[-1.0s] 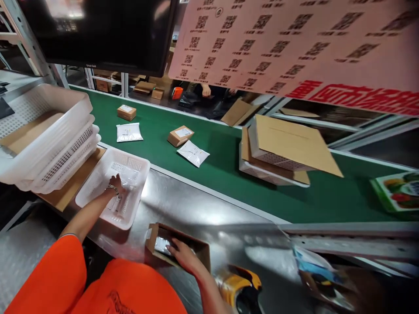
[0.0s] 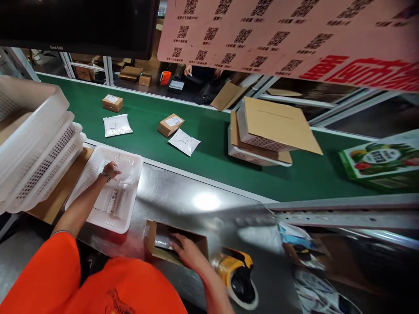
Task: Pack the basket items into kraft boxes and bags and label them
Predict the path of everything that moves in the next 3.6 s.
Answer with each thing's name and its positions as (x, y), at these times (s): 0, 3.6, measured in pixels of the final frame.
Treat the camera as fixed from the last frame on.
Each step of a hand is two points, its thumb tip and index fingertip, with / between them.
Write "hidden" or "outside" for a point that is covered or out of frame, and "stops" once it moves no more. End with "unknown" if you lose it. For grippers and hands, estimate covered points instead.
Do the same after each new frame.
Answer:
right hand: (171, 242)/(169, 235) (199, 245)/(194, 234)

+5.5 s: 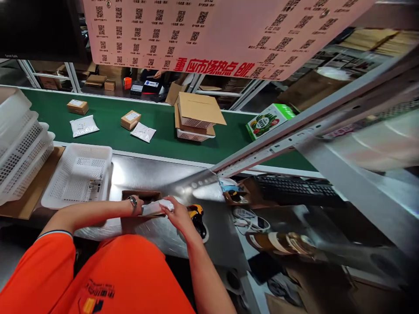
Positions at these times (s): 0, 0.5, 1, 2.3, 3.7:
small kraft box: (139, 201) (135, 202) (145, 205) (147, 212) (147, 204)
long item in clear plastic wrap: (156, 208) (147, 206) (146, 198) (148, 199) hidden
right hand: (164, 207)/(161, 199) (150, 204)/(146, 205) (155, 205)/(149, 195) (160, 205)/(153, 202) unknown

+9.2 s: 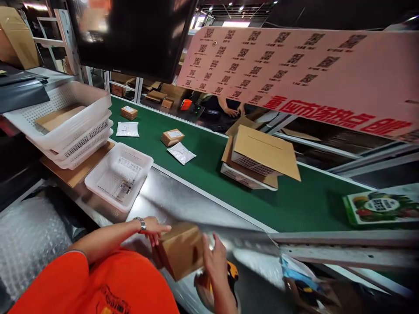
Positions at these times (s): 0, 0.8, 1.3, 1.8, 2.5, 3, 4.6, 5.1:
small kraft box: (180, 249) (184, 231) (185, 227) stops
white shipping label: (123, 189) (147, 204) (165, 215) (204, 304) outside outside outside (193, 262)
right hand: (205, 236)/(209, 233) (174, 233)/(188, 221) (165, 230)/(169, 227) (202, 308)/(183, 292) outside outside outside (196, 247)/(194, 253)

